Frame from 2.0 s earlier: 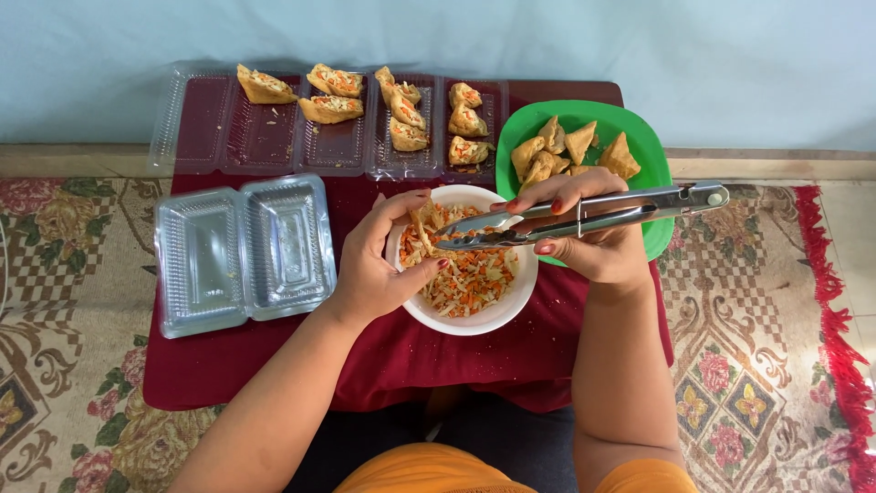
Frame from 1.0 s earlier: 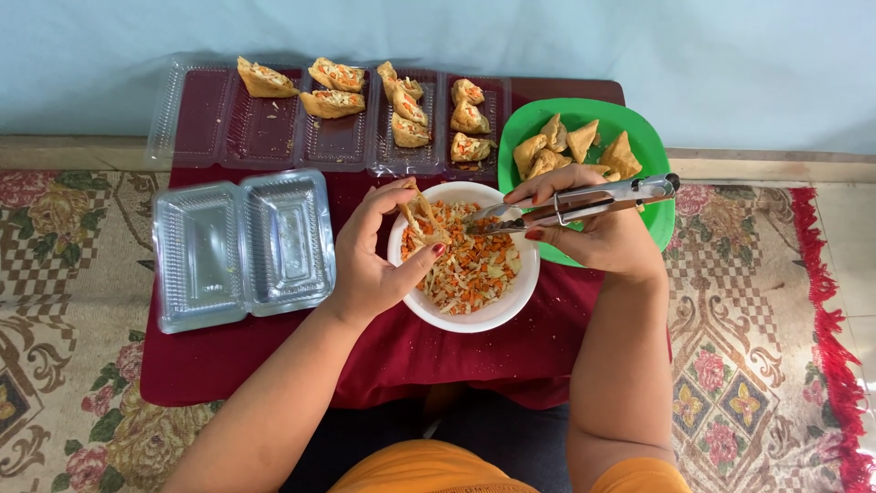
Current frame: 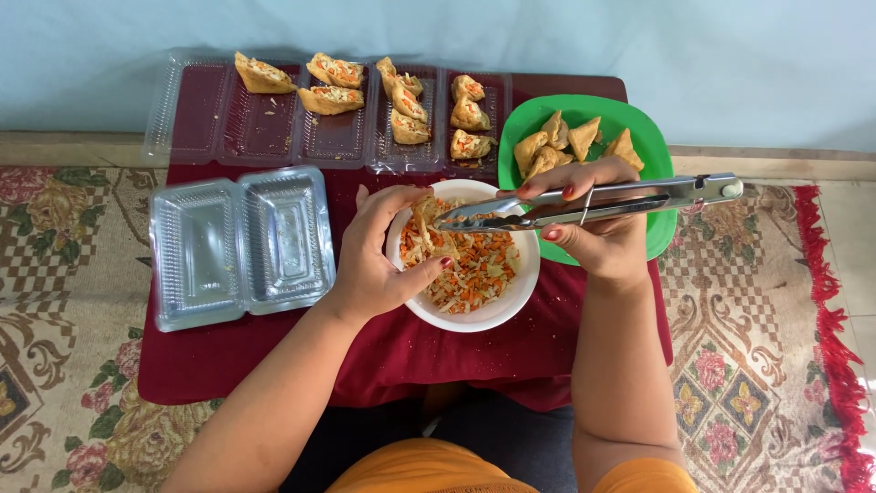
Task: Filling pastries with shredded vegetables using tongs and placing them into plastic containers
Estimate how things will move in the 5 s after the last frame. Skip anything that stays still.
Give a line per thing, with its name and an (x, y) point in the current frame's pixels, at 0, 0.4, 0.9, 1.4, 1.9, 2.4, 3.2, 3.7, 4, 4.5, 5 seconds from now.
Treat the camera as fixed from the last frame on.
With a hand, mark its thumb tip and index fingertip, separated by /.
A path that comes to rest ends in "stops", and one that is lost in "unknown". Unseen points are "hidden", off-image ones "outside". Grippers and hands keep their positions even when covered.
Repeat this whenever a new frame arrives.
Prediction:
metal tongs: (589, 204) (618, 197) (584, 205) (564, 205) (608, 200) (562, 203) (569, 220) (577, 222) (572, 224) (559, 244) (497, 289)
left hand: (443, 262)/(421, 197) (442, 259)/(419, 195) (441, 252)/(417, 191) (437, 252)/(413, 193) (438, 254)/(411, 191) (435, 247)/(405, 187) (433, 252)/(413, 193) (430, 251)/(409, 194) (429, 251)/(409, 193) (431, 244)/(404, 187) (430, 245)/(402, 187)
right hand: (544, 228)/(577, 194) (572, 221)/(605, 183) (535, 229)/(550, 198) (512, 228)/(525, 202) (563, 222)/(586, 190) (514, 224)/(531, 197) (517, 240)/(547, 211) (523, 242)/(554, 206) (524, 243)/(549, 209) (519, 276)/(522, 249) (475, 301)/(448, 289)

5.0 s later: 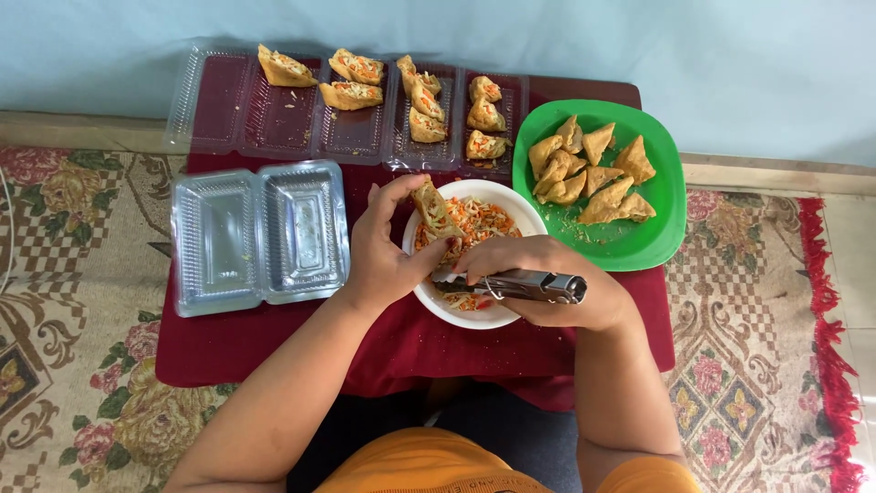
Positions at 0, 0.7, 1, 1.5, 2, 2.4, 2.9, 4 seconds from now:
metal tongs: (512, 283) (542, 330) (565, 284) (533, 306) (511, 329) (516, 325) (605, 307) (590, 332)
fried triangular pastry pocket: (435, 214) (427, 241) (422, 241) (419, 238) (421, 238) (421, 236) (427, 242) (429, 243)
left hand: (444, 239)/(421, 181) (445, 267)/(408, 213) (438, 269)/(397, 216) (437, 264)/(395, 208) (437, 263)/(393, 204) (437, 261)/(393, 203) (443, 273)/(390, 206) (443, 275)/(395, 206)
right hand: (489, 295)/(465, 282) (500, 346)/(502, 316) (523, 290)/(536, 269) (506, 312)/(511, 287) (476, 326)/(477, 303) (481, 316)/(482, 306) (556, 307)/(599, 290) (529, 328)/(570, 304)

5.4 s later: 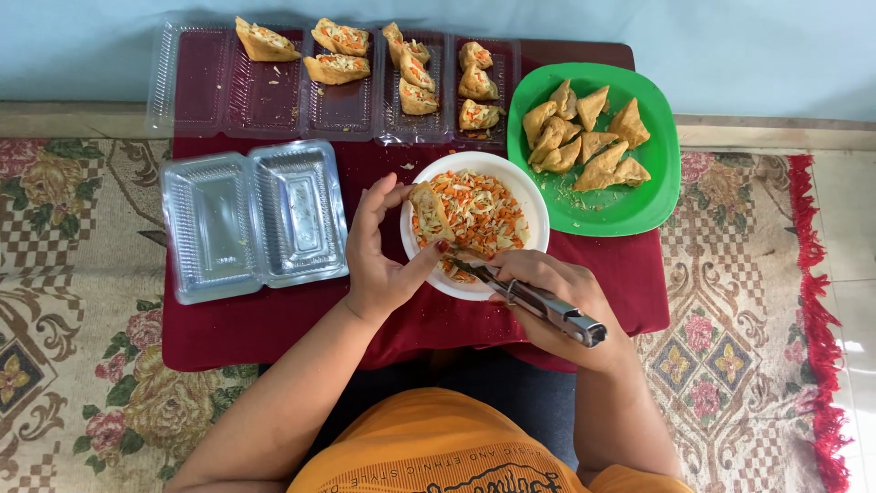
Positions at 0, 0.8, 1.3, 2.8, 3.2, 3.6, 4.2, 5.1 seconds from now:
metal tongs: (527, 296) (581, 257) (558, 283) (580, 274) (538, 283) (557, 280) (517, 284) (586, 281)
left hand: (443, 245)/(391, 178) (451, 255)/(403, 188) (449, 246)/(429, 208) (447, 252)/(407, 193) (449, 253)/(410, 193) (447, 253)/(405, 195) (445, 243)/(399, 190) (451, 253)/(412, 199)
right hand: (505, 294)/(496, 277) (539, 260)/(576, 234) (520, 286)/(532, 263) (537, 275)/(571, 253) (484, 275)/(514, 260) (498, 272)/(530, 255) (491, 277)/(491, 257) (538, 278)/(578, 262)

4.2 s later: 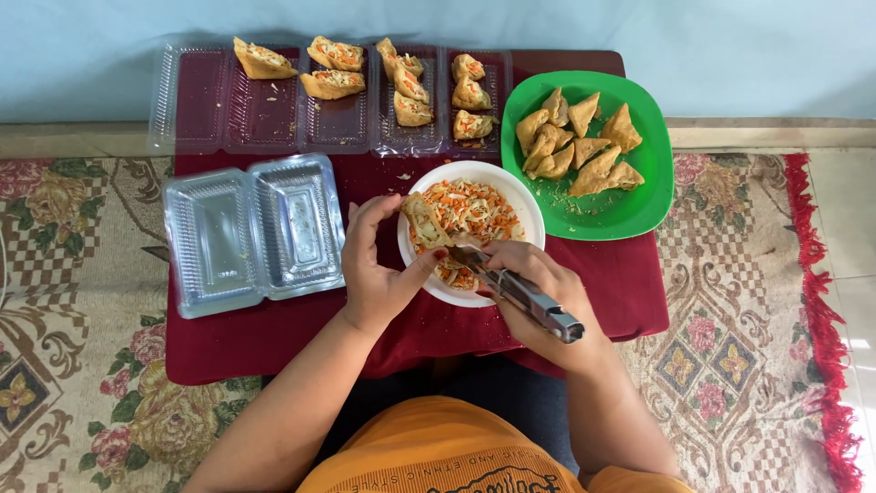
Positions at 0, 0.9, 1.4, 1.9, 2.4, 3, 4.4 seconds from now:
metal tongs: (515, 289) (581, 284) (581, 270) (568, 270) (588, 262) (580, 259) (598, 274)
left hand: (442, 251)/(396, 200) (449, 260)/(409, 209) (451, 260)/(416, 209) (451, 259)/(416, 208) (448, 256)/(431, 218) (449, 252)/(431, 238) (448, 250)/(430, 230)
right hand: (489, 282)/(488, 263) (535, 283)/(573, 266) (541, 273)/(574, 251) (530, 270)/(564, 250) (571, 260)/(596, 249) (550, 261)/(578, 247) (538, 281)/(574, 255)

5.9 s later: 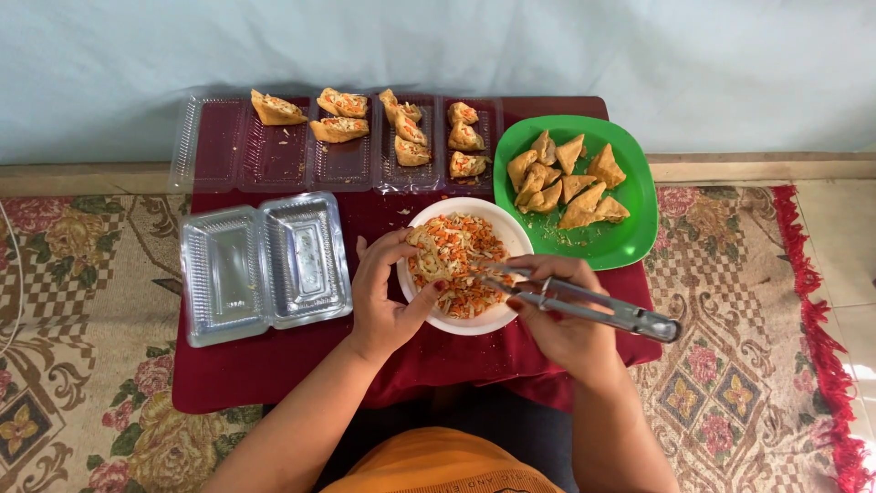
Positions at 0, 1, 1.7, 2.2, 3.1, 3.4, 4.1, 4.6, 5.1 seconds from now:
metal tongs: (569, 299) (541, 311) (525, 313) (580, 302) (562, 302) (538, 316) (540, 315) (547, 314) (534, 316)
left hand: (440, 281)/(414, 255) (437, 277)/(404, 247) (434, 275)/(403, 247) (445, 286)/(409, 252) (443, 285)/(411, 275) (444, 284)/(411, 265) stops
right hand: (503, 292)/(531, 274) (500, 303)/(512, 291) (484, 303)/(491, 292) (521, 296)/(559, 282) (503, 297)/(532, 281) (489, 301)/(507, 292) (495, 299)/(506, 292) (502, 305)/(517, 290) (496, 306)/(502, 291)

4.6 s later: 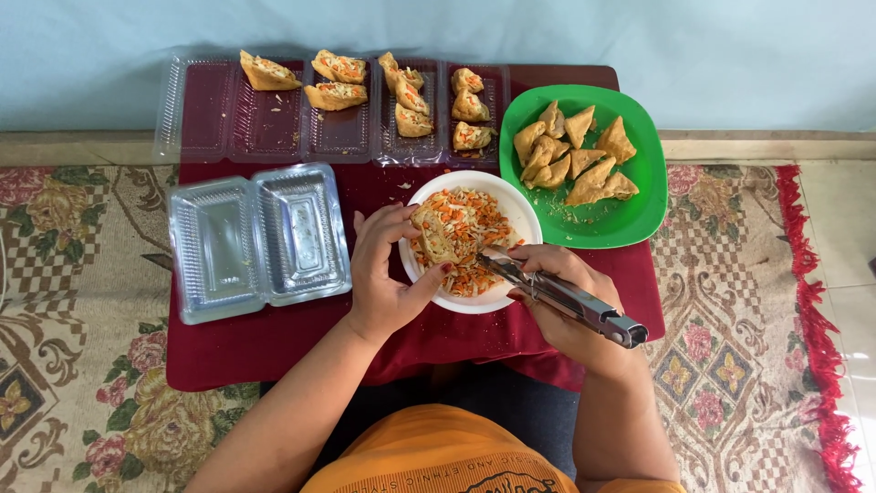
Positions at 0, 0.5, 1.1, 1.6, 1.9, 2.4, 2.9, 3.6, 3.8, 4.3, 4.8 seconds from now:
metal tongs: (558, 293) (545, 295) (562, 302) (535, 297) (575, 304) (583, 297) (557, 289) (556, 282) (567, 282) (574, 294) (548, 279)
right hand: (511, 283)/(528, 268) (504, 285)/(512, 269) (513, 291)/(530, 277) (506, 284)/(502, 274) (518, 290)/(543, 283) (515, 285)/(553, 272) (512, 276)/(530, 262) (507, 273)/(530, 259) (513, 274)/(539, 260) (506, 292)/(553, 270) (498, 268)/(526, 254)

